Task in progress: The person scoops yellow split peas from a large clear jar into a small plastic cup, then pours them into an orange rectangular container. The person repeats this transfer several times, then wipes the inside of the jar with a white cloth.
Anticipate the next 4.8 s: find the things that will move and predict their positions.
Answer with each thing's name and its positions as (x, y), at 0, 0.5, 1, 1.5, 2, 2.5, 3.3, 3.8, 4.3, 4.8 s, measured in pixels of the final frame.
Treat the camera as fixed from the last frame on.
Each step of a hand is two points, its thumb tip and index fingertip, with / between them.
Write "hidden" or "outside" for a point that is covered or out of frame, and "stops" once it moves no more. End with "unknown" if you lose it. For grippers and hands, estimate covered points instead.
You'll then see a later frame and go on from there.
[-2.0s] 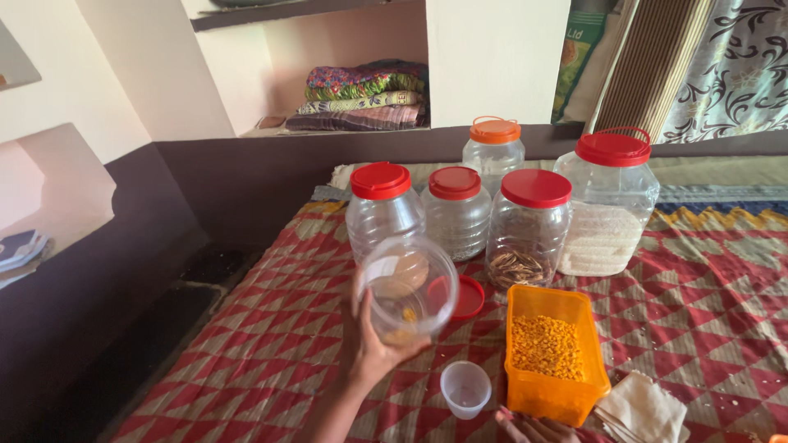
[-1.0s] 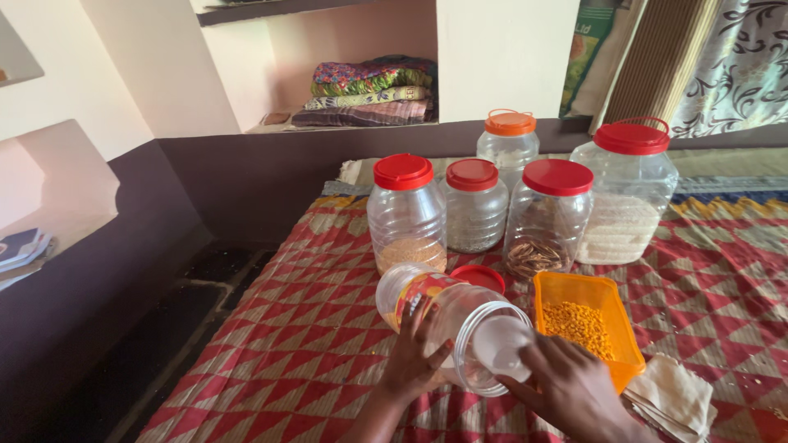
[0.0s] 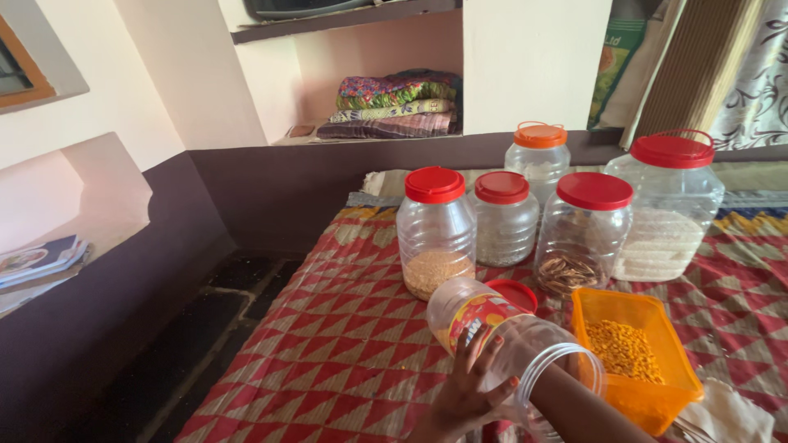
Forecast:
large clear jar with red label: (507, 349) (510, 359) (513, 335) (452, 304) stops
small translucent plastic cup: hidden hidden (576, 335) (685, 322) (672, 326) (674, 333) (656, 315) (647, 320) (641, 323) (702, 312)
orange rectangular container: (630, 357) (630, 357) (630, 357) (630, 357) (636, 362) (621, 366) (604, 361) stops
left hand: (513, 394)/(515, 370) (534, 420)/(537, 386) (570, 393)/(526, 320) (508, 303)/(419, 282) (618, 410)/(567, 352) (591, 404)/(576, 357) (552, 367)/(556, 345) (559, 368)/(569, 348) (556, 369)/(557, 347) (635, 433)/(556, 359)
right hand: (469, 370)/(470, 349) (476, 364)/(477, 341) (563, 350)/(586, 312) (677, 350)/(719, 292) (678, 346)/(688, 324) (667, 350)/(689, 342) (657, 349)/(689, 293) (667, 356)/(647, 309) (672, 375)/(625, 321) (682, 345)/(742, 302)

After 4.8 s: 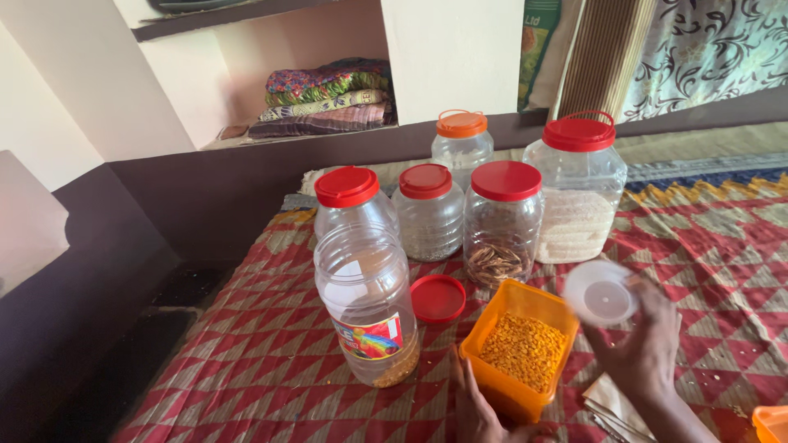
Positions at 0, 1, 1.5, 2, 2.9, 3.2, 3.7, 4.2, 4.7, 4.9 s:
large clear jar with red label: (368, 306) (368, 306) (372, 300) (435, 267) (477, 264) (477, 266) (478, 262) stops
small translucent plastic cup: (601, 294) (605, 327) stops
orange rectangular container: (520, 349) (506, 360) (496, 356) (506, 358) (525, 359) (527, 357) (529, 358) (530, 358) (527, 363) (526, 364)
left hand: (547, 419)/(472, 354) (465, 388)/(418, 339) (390, 280)/(350, 252) (455, 316)/(420, 292) (506, 353)/(472, 335) (479, 334)/(478, 311) (474, 334)/(478, 299) (472, 338)/(480, 295) (479, 350)/(503, 311) (474, 350)/(503, 311)
right hand: (586, 327)/(633, 282) (558, 359)/(575, 322) (532, 391)/(557, 343) (535, 390)/(560, 340) (539, 404)/(546, 353) (545, 403)/(551, 349) (543, 406)/(559, 345) stops

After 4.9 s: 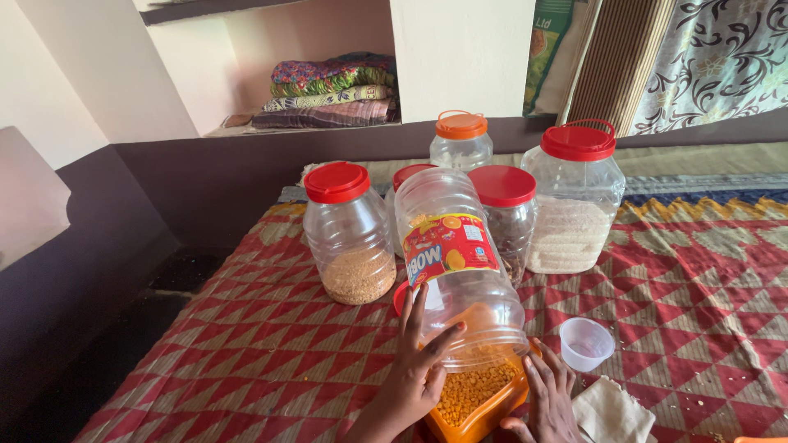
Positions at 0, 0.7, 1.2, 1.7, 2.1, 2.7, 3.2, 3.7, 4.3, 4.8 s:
large clear jar with red label: (457, 268) (462, 269) (465, 269) (466, 270) (459, 279) (454, 284) stops
orange rectangular container: (475, 385) (442, 403) stops
left hand: (437, 362)/(465, 325) (437, 360)/(474, 348) (441, 382)/(471, 357) (462, 389)/(467, 351) (456, 376)/(425, 307) (465, 382)/(410, 295) (473, 394)/(432, 313) (462, 391)/(403, 304) (467, 388)/(402, 301) (464, 390)/(396, 289)
right hand: (504, 420)/(530, 358) (509, 349)/(543, 289) (515, 361)/(534, 311) (521, 357)/(535, 315) (515, 357)/(531, 317) (511, 360)/(529, 321) (510, 371)/(531, 326) (507, 378)/(529, 328) (505, 376)/(527, 326) (505, 389)/(530, 327)

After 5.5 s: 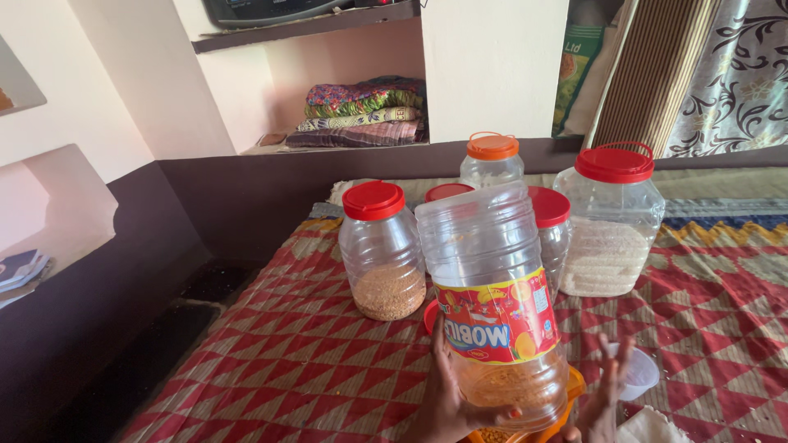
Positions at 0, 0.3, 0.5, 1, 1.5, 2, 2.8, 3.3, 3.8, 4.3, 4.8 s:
large clear jar with red label: (492, 308) (492, 306) (490, 309) (491, 307) (495, 309) (493, 309) (497, 310) (496, 309) (489, 303) (494, 295) (482, 328)
left hand: (509, 416)/(441, 310) (507, 414)/(438, 310) (506, 419)/(440, 316) (512, 421)/(440, 313) (514, 423)/(441, 315) (513, 422)/(440, 317) (499, 408)/(455, 297) (501, 404)/(453, 297) (490, 399)/(434, 297) (516, 431)/(466, 318) (485, 424)/(487, 342)
right hand: (567, 433)/(617, 365) (574, 413)/(589, 329) (592, 411)/(637, 328) (558, 419)/(570, 339) (559, 408)/(581, 330) (533, 412)/(565, 333) (548, 400)/(594, 333) (576, 414)/(608, 332) (555, 399)/(568, 338) (553, 406)/(573, 333) (592, 402)/(577, 333)

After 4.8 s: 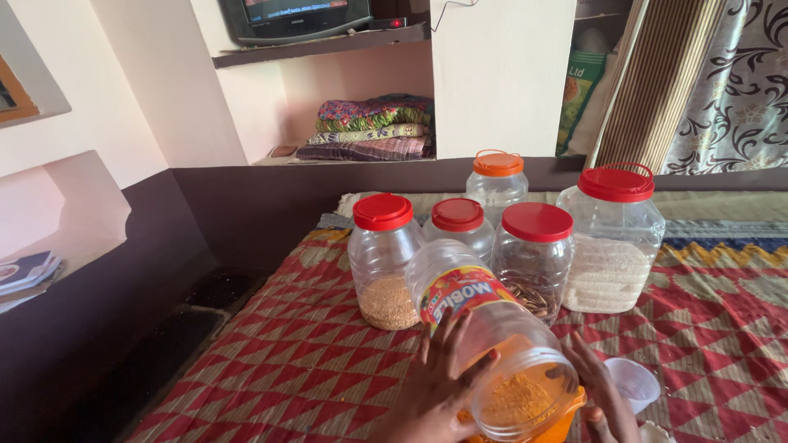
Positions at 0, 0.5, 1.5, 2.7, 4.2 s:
large clear jar with red label: (490, 336) (412, 335) (433, 340) (432, 335) (466, 359)
orange rectangular container: (523, 406) (512, 400) (564, 344) (584, 335) (584, 335)
white cloth: (651, 434) (651, 434) (651, 434) outside (346, 366)
left hand: (492, 431)/(496, 348) (429, 347)/(365, 285) (427, 346)/(382, 280) (414, 344)/(355, 297) (376, 355)/(396, 374)
right hand: (598, 410)/(583, 344) (508, 437)/(503, 396) (565, 384)/(573, 369) outside/(638, 425) (399, 394)/(391, 360)

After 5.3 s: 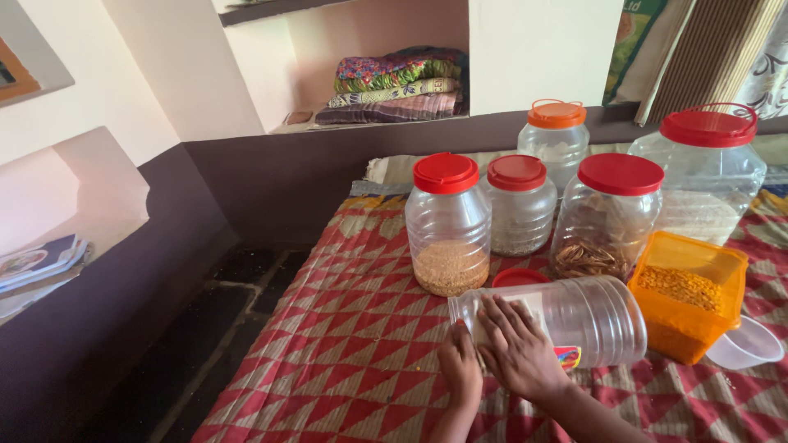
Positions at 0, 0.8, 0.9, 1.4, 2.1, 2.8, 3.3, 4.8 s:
large clear jar with red label: (549, 324) (552, 330) (551, 331) (553, 329) (543, 325) (541, 329) (541, 337) (547, 366)
white cloth: (495, 326) (489, 298) (487, 304) (479, 306) (469, 308) (511, 312) hidden (522, 336)
left hand: (461, 325)/(472, 336) (447, 330)/(465, 343) (441, 336)/(464, 335) (458, 333)/(468, 353) (442, 334)/(464, 340) (453, 321)/(462, 341) (454, 323)/(456, 351) (437, 318)/(448, 347)
right hand: (482, 346)/(485, 308) (455, 310)/(456, 290) (455, 332)/(453, 298) (460, 294)/(471, 299) (453, 320)/(455, 299) (489, 347)/(489, 309) (483, 280)/(496, 300) (502, 355)/(515, 310)

